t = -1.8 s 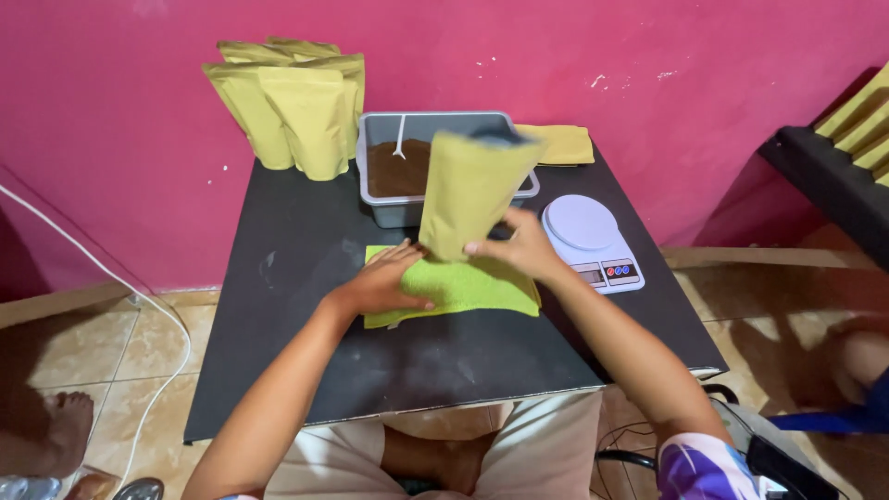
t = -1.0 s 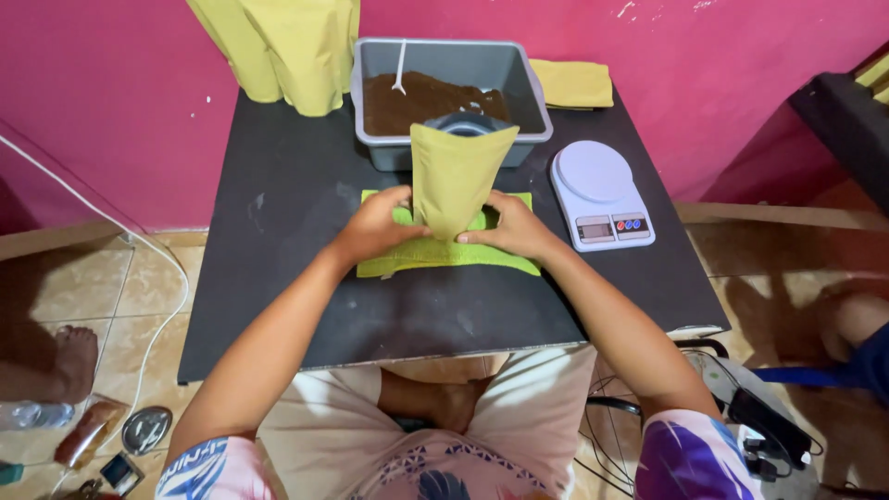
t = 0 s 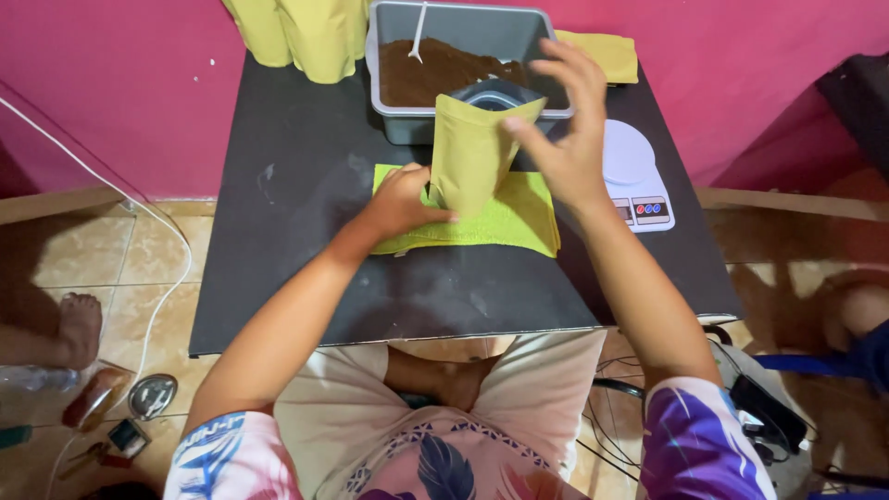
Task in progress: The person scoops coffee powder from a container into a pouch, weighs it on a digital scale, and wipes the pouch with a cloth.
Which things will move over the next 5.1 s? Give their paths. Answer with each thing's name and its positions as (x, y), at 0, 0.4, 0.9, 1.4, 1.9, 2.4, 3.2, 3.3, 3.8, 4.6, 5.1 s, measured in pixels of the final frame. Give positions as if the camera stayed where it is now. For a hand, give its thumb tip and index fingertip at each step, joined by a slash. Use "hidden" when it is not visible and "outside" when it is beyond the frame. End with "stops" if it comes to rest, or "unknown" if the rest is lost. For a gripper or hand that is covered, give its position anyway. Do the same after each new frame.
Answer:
open yellow stand-up pouch: (475, 153) (475, 151) (475, 115) (478, 147) (472, 146) (523, 127) (669, 88) stops
left hand: (452, 219)/(442, 179) (435, 194)/(430, 180) (432, 212)/(433, 167) (413, 190)/(424, 154) (422, 193)/(428, 167) (425, 195)/(434, 170) (426, 193)/(431, 173) (420, 186)/(423, 166) (406, 172)/(399, 155) (406, 167)/(394, 149) (404, 170)/(393, 150)
right hand: (505, 126)/(523, 83) (494, 193)/(492, 178) (483, 186)/(494, 147) (478, 208)/(487, 172) (493, 198)/(492, 164) (559, 142)/(554, 135) (687, 121)/(680, 117) (687, 124)/(681, 120) (678, 158)/(685, 156) stops

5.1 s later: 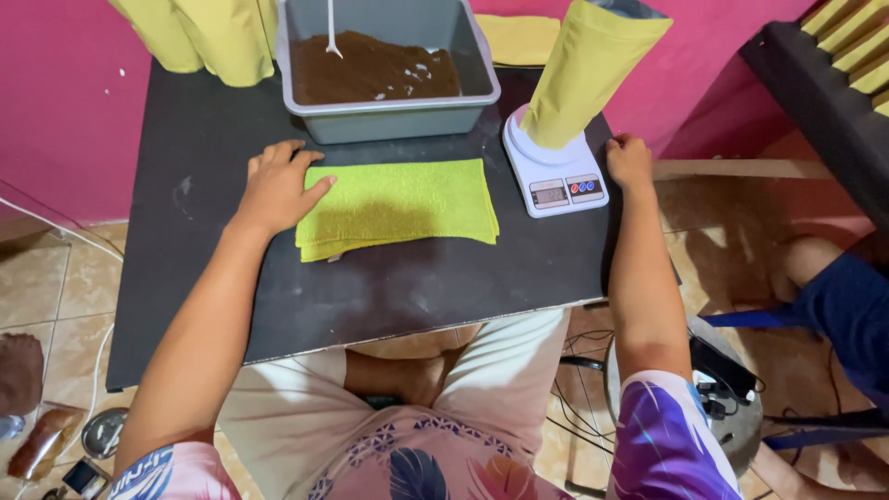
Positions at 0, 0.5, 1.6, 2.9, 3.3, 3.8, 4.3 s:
open yellow stand-up pouch: (590, 72) (590, 72) (590, 72) (423, 113) (382, 137) (446, 7) (405, 142)
left hand: (330, 180)/(319, 161) (332, 179)/(321, 160) (333, 182)/(326, 168) (275, 137)/(279, 131) (379, 205)/(354, 146) (368, 221)/(360, 144) (389, 211)/(373, 174)
right hand: (610, 141)/(613, 141) (612, 139)/(616, 138) (609, 135)/(606, 94) (452, 130)/(446, 125) (396, 204)/(393, 136) (411, 109)/(423, 45) (406, 211)/(408, 167)

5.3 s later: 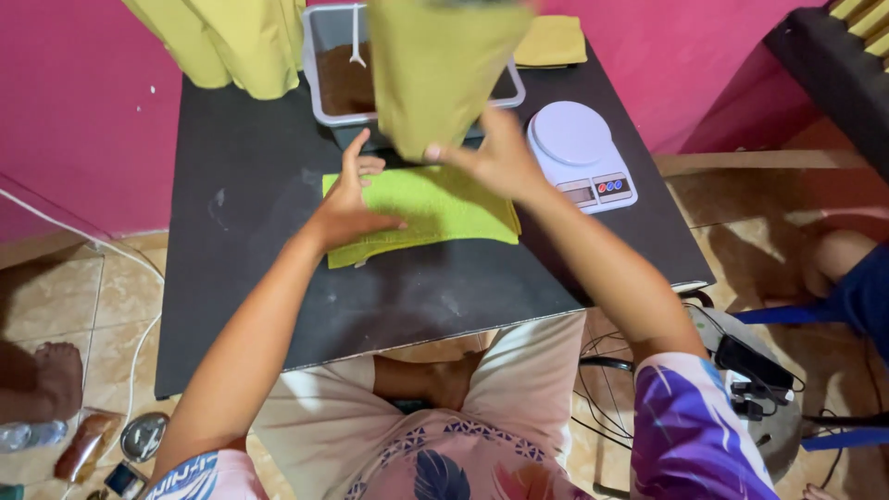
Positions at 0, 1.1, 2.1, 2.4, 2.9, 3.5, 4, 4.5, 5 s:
open yellow stand-up pouch: (439, 76) (424, 143) (517, 17) (440, 120) (428, 141) (427, 113) (422, 154) (419, 151) (427, 142)
left hand: (403, 230)/(363, 134) (411, 216)/(392, 183) (365, 189)/(376, 156) (364, 183)/(377, 152) (388, 206)/(388, 178) (383, 211)/(384, 176) (372, 205)/(372, 156) (373, 202)/(374, 167) (383, 183)/(384, 171)
right hand: (433, 159)/(443, 114) (424, 210)/(432, 176) (451, 124)/(462, 65) (437, 191)/(439, 148) (434, 219)/(435, 172) (436, 182)/(442, 138) (428, 214)/(427, 177) (431, 223)/(433, 180) (455, 177)/(451, 166)

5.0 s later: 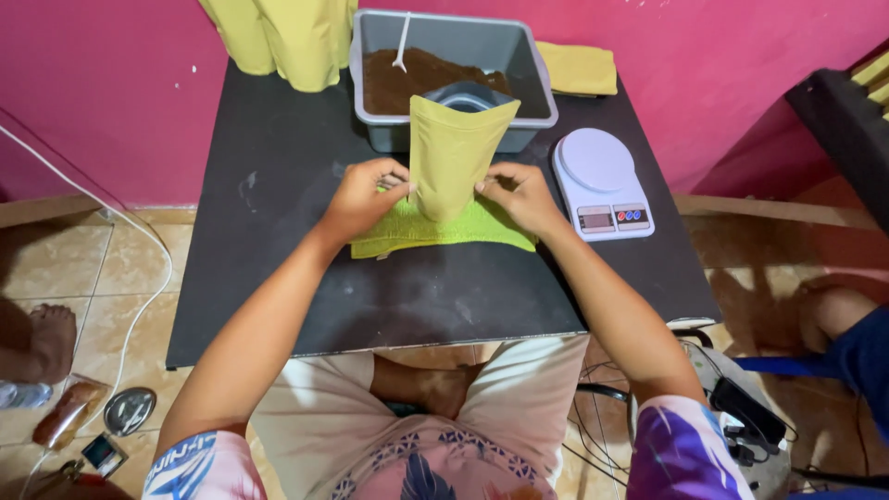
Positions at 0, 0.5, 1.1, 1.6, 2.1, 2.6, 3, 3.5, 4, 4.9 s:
open yellow stand-up pouch: (454, 154) (467, 109) (445, 158) (318, 91) (299, 107) (289, 108) (300, 119) (303, 116) (313, 120) (313, 118)
white plastic spoon: (403, 43) (403, 43) (403, 43) (403, 43) (403, 43) (388, 72) (416, 87) (413, 81) (433, 95) (434, 94)
gray plastic tub of coffee powder: (450, 76) (450, 76) (450, 76) (450, 76) (434, 80) (432, 111) stops
left hand: (408, 190)/(410, 178) (407, 163)/(408, 150) (437, 222)/(405, 149) (367, 109)/(266, 18) (345, 118)/(247, 39) (330, 111)/(249, 40) (344, 127)/(263, 37) (350, 124)/(273, 49) (361, 138)/(288, 51) (362, 137)/(287, 52)
right hand: (478, 190)/(475, 180) (488, 159)/(490, 152) (463, 217)/(466, 197) (387, 143)/(379, 133) (392, 126)/(410, 130) (386, 86)/(395, 65) (425, 62)/(421, 80) (420, 61)/(414, 78) (439, 71)/(438, 84) (434, 72)/(432, 88)

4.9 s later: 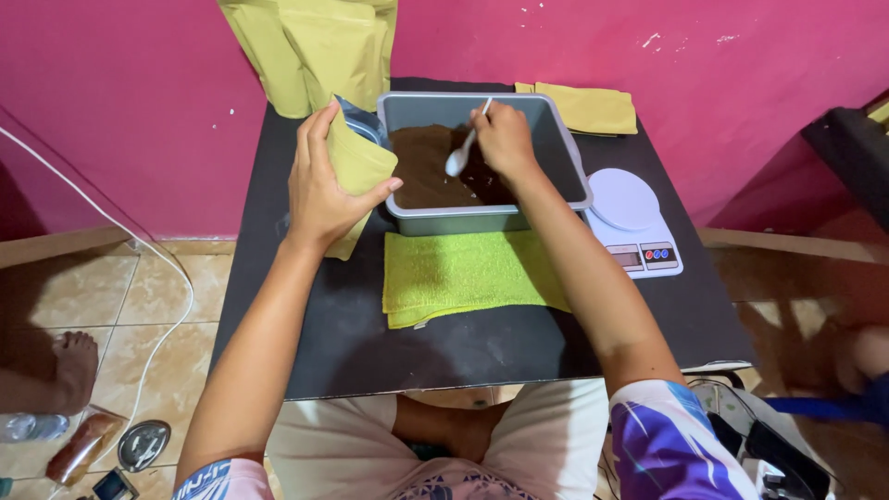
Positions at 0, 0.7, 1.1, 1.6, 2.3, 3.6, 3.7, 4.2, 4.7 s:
open yellow stand-up pouch: (357, 167) (358, 168) (369, 169) (372, 171) stops
white plastic spoon: (469, 139) (456, 140) (457, 135) (458, 130) (503, 102) (491, 117) (497, 108) (471, 101) (414, 128)
left hand: (403, 184)/(336, 105) (393, 179)/(342, 108) (405, 189)/(350, 110) (410, 193)/(351, 114) (415, 174)/(372, 93) (420, 191)/(378, 103) (421, 189)/(377, 101) (424, 189)/(379, 103) (421, 189)/(369, 102)
right hand: (469, 118)/(466, 132) (458, 124)/(453, 135) (455, 120)/(454, 134) (466, 107)/(458, 120) (528, 76)/(516, 86) (516, 91)/(505, 101) (522, 80)/(512, 91) (498, 68)/(486, 80) (422, 120)/(411, 122)

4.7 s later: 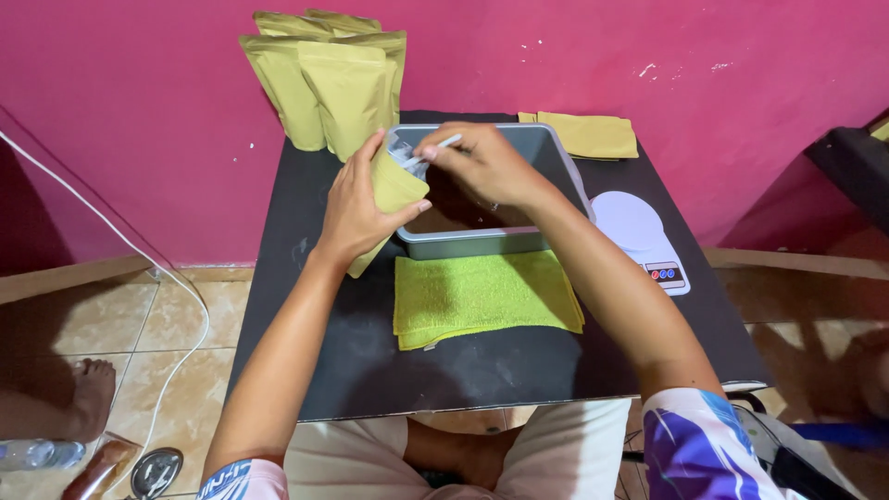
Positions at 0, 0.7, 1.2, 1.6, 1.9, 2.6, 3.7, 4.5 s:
open yellow stand-up pouch: (390, 194) (364, 183) (385, 189) (393, 193) stops
white plastic spoon: (424, 156) (486, 141) (476, 167) (478, 176) (468, 175) (485, 160) (497, 143) (430, 156)
left hand: (430, 212)/(381, 134) (399, 182)/(335, 120) (421, 197)/(365, 124) (425, 209)/(379, 132) (431, 213)/(381, 133) (433, 216)/(386, 137) (429, 214)/(383, 141) (423, 207)/(369, 136)
right hand: (431, 148)/(420, 150) (497, 116)/(492, 127) (478, 155)/(475, 164) (483, 160)/(481, 167) (473, 164)/(469, 170) (506, 139)/(497, 147) (524, 121)/(510, 132) (434, 154)/(427, 154)

